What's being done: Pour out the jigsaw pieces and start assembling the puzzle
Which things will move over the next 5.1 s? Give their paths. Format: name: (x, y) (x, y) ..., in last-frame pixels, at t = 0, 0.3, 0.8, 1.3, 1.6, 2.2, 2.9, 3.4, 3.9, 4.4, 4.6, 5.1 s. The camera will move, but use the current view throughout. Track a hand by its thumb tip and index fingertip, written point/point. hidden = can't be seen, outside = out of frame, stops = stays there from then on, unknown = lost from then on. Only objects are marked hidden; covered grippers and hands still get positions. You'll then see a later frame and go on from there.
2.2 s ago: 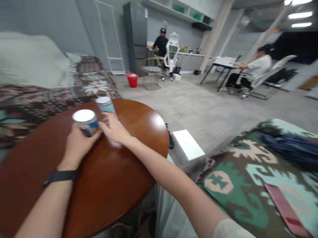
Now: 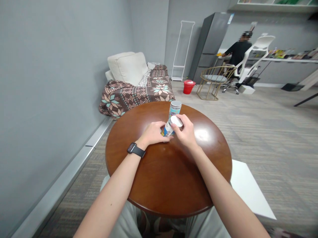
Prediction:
clear plastic puzzle jar: (169, 128) (169, 132) (163, 121) (163, 122) (163, 121) (163, 121) (163, 121) (164, 121) (164, 118) (162, 120) (157, 122) (159, 124)
round silver lid: (176, 121) (180, 120) (180, 120) (174, 136) (176, 135) (176, 135) (176, 135) (176, 135) (176, 135) hidden hidden hidden
SpongeBob picture sheet: (168, 130) (169, 133) (163, 123) (163, 123) (163, 123) (163, 123) (163, 123) (164, 122) (164, 118) (162, 120) (157, 122) (159, 124)
left hand: (172, 138)/(166, 133) (171, 140)/(170, 134) (167, 128)/(161, 122) (167, 132)/(161, 123) (166, 132)/(162, 123) (167, 132)/(162, 123) (167, 132)/(162, 123) (167, 131)/(163, 122) (162, 124)/(157, 115) (155, 119)/(154, 116) (151, 115)/(148, 115) (155, 116)/(153, 112)
right hand: (171, 123)/(172, 118) (181, 122)/(174, 116) (183, 115)/(178, 128) (175, 129)/(177, 132) (172, 129)/(172, 130) (173, 130)/(170, 130) (169, 130)/(169, 126) (167, 126)/(174, 112) (173, 123)/(177, 112) (177, 122)/(176, 119) (179, 120)/(168, 124) (174, 123)/(161, 126)

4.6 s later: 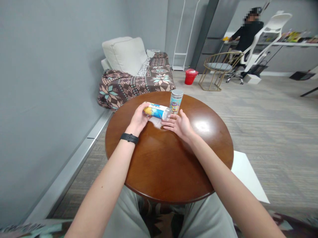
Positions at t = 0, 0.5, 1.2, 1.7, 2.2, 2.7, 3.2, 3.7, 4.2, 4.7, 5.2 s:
clear plastic puzzle jar: (157, 112) (159, 114) (159, 114) (157, 111) (156, 109) (156, 108) stops
SpongeBob picture sheet: (157, 112) (159, 114) (159, 114) (157, 111) (156, 109) (156, 108) (155, 107) stops
bunch of jigsaw pieces: hidden hidden (168, 126) (168, 125) (165, 126) (164, 130) (164, 133) (161, 132) stops
left hand: (150, 104)/(147, 104) (155, 106)/(152, 102) (157, 107)/(154, 97) (157, 106)/(152, 95) (153, 102)/(150, 92) (152, 101)/(149, 92) (151, 100)/(148, 91) (149, 99)/(147, 91) (146, 98)/(147, 93) (143, 97)/(147, 94) (142, 96)/(146, 96)
right hand: (180, 110)/(169, 115) (174, 113)/(161, 117) (173, 114)/(160, 116) (171, 115)/(160, 116) (171, 116)/(161, 117) (171, 116)/(160, 117) (171, 115)/(161, 117) (172, 114)/(163, 117) (174, 113)/(165, 116) (175, 113)/(170, 115) (166, 114)/(169, 112)

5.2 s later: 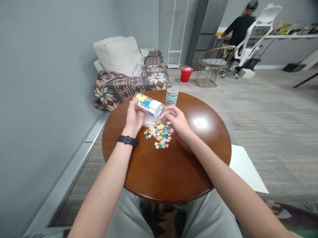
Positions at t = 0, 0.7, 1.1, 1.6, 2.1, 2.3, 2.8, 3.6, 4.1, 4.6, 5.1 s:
clear plastic puzzle jar: (150, 106) (152, 108) (156, 108) (157, 109) (156, 111) (154, 111) (153, 109) (153, 111) (152, 111) (153, 113) (150, 107)
SpongeBob picture sheet: (150, 106) (151, 109) (154, 109) (155, 109) (155, 110) (154, 111) (153, 109) (152, 111) (151, 110) (152, 112) (151, 107)
left hand: (136, 96)/(141, 96) (142, 106)/(146, 104) (146, 105)/(152, 104) (146, 106)/(153, 105) (145, 105)/(151, 105) (146, 105)/(149, 105) (143, 103)/(145, 104) (142, 103)/(144, 106) (140, 102)/(142, 104) (144, 104)/(147, 106) (135, 102)/(139, 105)
right hand: (162, 114)/(165, 111) (165, 114)/(160, 104) (164, 115)/(163, 103) (165, 113)/(164, 104) (162, 111)/(162, 116) (161, 115)/(162, 118) (164, 114)/(165, 117) (162, 119)/(161, 122) (163, 118)/(161, 120) (162, 119)/(160, 119) (167, 115)/(164, 115)

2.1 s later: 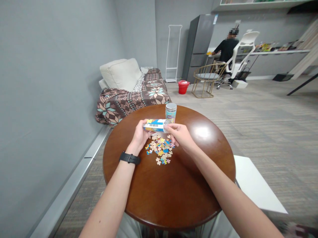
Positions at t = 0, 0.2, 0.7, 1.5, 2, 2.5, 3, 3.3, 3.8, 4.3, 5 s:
clear plastic puzzle jar: (157, 126) (155, 126) (154, 124) (154, 127) (154, 126) (156, 128) (153, 123) (143, 121) (145, 119) (146, 117) (152, 122)
SpongeBob picture sheet: (156, 126) (155, 126) (154, 124) (153, 126) (153, 126) (153, 127) (152, 123) (163, 117) (167, 128) (168, 132) (170, 125)
left hand: (147, 120)/(152, 121) (147, 120)/(150, 121) (144, 119)/(147, 120) (144, 119)/(146, 121) (141, 118)/(143, 120) (145, 120)/(149, 122) (137, 118)/(141, 120) (129, 118)/(134, 121) (135, 116)/(136, 119) (151, 121)/(147, 121) (157, 131)/(154, 122)
right hand: (163, 127)/(163, 131) (162, 130)/(163, 133) (165, 129)/(166, 131) (164, 134)/(162, 137) (164, 133)/(162, 134) (163, 134)/(161, 133) (167, 130)/(165, 129) (177, 122)/(175, 121) (182, 124)/(181, 125) (180, 126)/(180, 128) (178, 127)/(180, 125)

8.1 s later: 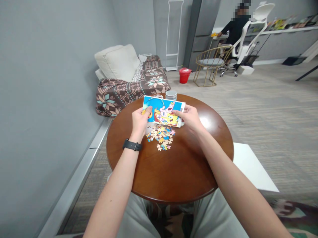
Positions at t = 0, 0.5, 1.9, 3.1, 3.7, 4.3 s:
SpongeBob picture sheet: (163, 112) (166, 110) (149, 100) (138, 144) (132, 148) (131, 144)
left hand: (152, 106)/(152, 111) (155, 107)/(155, 108) (144, 104)/(140, 102) (154, 148)/(153, 138) (149, 153)/(148, 142) (151, 148)/(149, 142)
right hand: (171, 112)/(173, 108) (176, 106)/(176, 105) (174, 108)/(172, 117) (168, 117)/(166, 123) (164, 127)/(163, 125) (169, 130)/(165, 126)

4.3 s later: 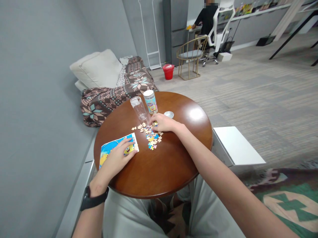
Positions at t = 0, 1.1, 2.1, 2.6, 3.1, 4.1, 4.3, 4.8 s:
left hand: (137, 149)/(135, 145) (140, 131)/(141, 131) (140, 130)/(141, 134) (147, 132)/(146, 133) (145, 131)/(144, 133) (152, 142)/(148, 139) stops
right hand: (153, 129)/(150, 126) (153, 127)/(152, 128) (155, 125)/(153, 124) (154, 123)/(152, 125) (157, 128)/(155, 127) (156, 129)/(154, 127) (155, 125)/(153, 126) (156, 123)/(151, 125)

